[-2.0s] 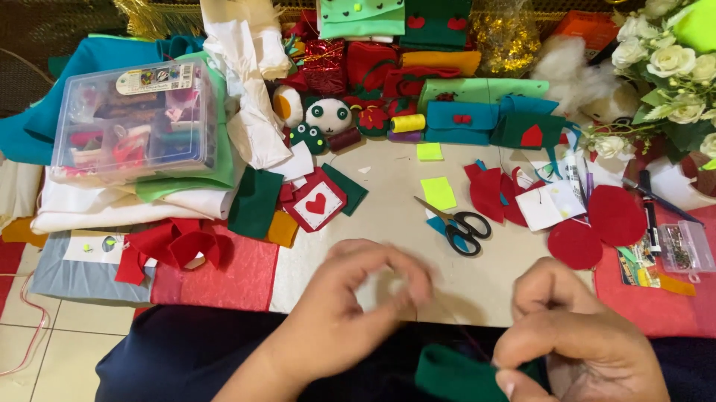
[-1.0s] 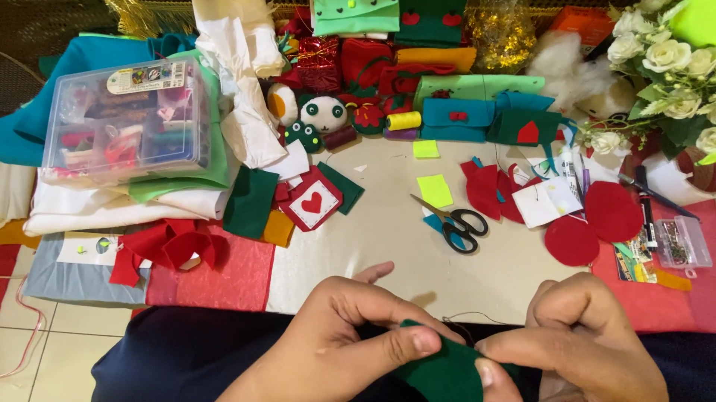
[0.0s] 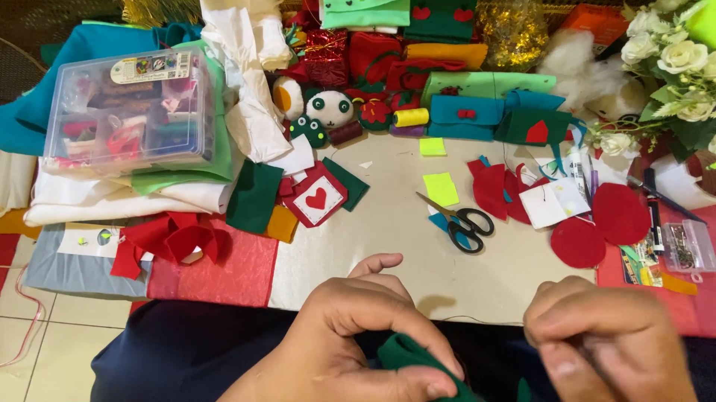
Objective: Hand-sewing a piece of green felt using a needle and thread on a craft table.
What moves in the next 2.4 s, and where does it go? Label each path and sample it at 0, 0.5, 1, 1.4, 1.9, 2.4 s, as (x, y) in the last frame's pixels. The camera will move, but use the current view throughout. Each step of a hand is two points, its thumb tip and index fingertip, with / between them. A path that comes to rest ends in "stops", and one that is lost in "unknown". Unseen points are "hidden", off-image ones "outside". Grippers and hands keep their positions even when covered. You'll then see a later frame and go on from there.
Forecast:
dark green felt piece: (420, 364) (410, 376) (412, 376) (412, 377) (409, 372) (417, 360)
sewing needle with dark thread: (475, 320) (495, 366) (495, 372) (490, 376) (480, 378) (470, 380)
left hand: (450, 393)/(446, 371) outside/(446, 384) (446, 401)/(446, 383) outside/(447, 389) (448, 399)/(447, 381) (453, 386)/(448, 364)
right hand: (547, 348)/(536, 329) outside/(458, 374) outside/(456, 365) outside/(459, 377) outside/(468, 369) (511, 383)/(467, 350)

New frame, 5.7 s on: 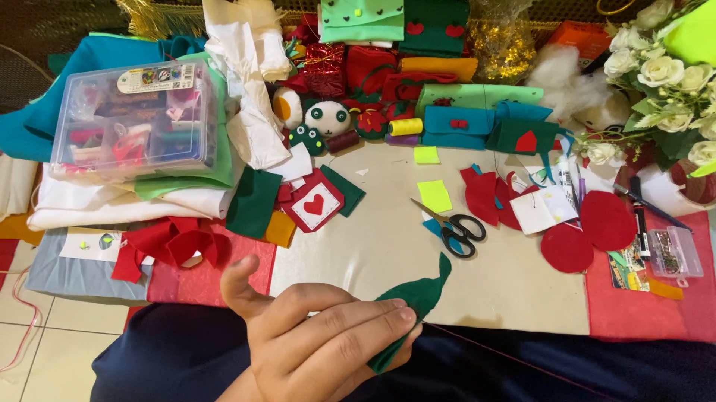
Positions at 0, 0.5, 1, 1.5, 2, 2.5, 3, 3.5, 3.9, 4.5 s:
dark green felt piece: (414, 301) (411, 300) (421, 325) (435, 322) (437, 321) (434, 327) (434, 336) (423, 329) (424, 325) (414, 286)
sewing needle with dark thread: hidden hidden hidden (468, 305) (457, 308) (431, 313) hidden hidden hidden (486, 318)
left hand: (409, 324)/(409, 317) (409, 318)/(408, 315) (419, 320)/(416, 317) (430, 332)/(432, 334) (433, 337)/(434, 333) (431, 334)/(432, 332) (433, 329)/(431, 329) (417, 324)/(426, 325) (418, 326)/(423, 323) (410, 305)/(409, 296)

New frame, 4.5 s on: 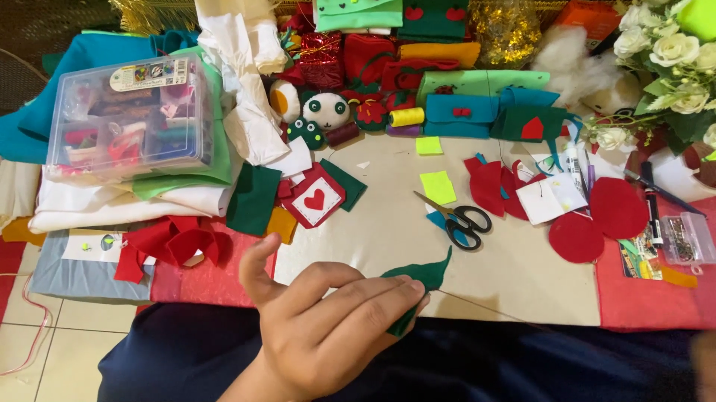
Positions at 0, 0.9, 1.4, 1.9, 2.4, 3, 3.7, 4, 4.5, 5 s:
dark green felt piece: (416, 281) (451, 368) (456, 372) (452, 371) (449, 374) (430, 370) (423, 363) (449, 336) (454, 336) (450, 347)
sewing needle with dark thread: (492, 312) (453, 338) (480, 324) (513, 294) (515, 288) (494, 286) (502, 282) (438, 292) (448, 305) (428, 299)
left hand: (412, 302)/(412, 292) (446, 351)/(438, 336) (452, 356)/(444, 342) (452, 357)/(445, 344) (452, 362)/(445, 349) (458, 391)/(454, 380) (448, 380)/(464, 358) (434, 326)/(435, 313) (444, 335)/(440, 279) (422, 299)/(395, 266)
right hand: (653, 367)/(645, 345) (467, 334)/(448, 316) (497, 318)/(494, 306) (533, 293)/(528, 284) (534, 289)/(530, 280) (493, 287)/(492, 276) (514, 276)/(513, 268) (523, 283)/(504, 250) (463, 331)/(461, 313) (458, 335)/(457, 321)

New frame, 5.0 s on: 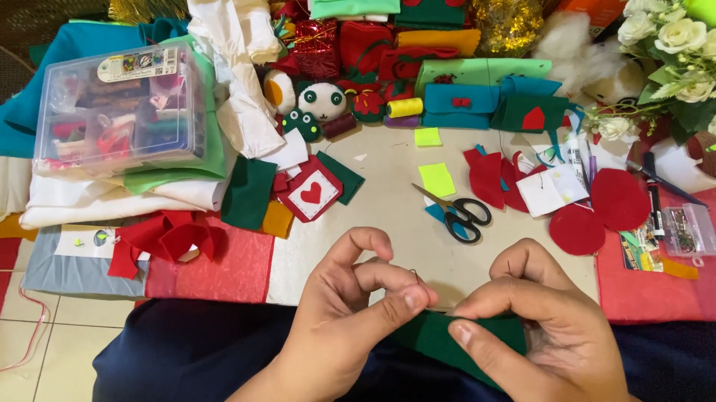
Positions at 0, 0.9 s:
dark green felt piece: (447, 341) (433, 335)
sewing needle with dark thread: (425, 293) (442, 296)
left hand: (419, 293)/(391, 259) (412, 296)/(428, 298)

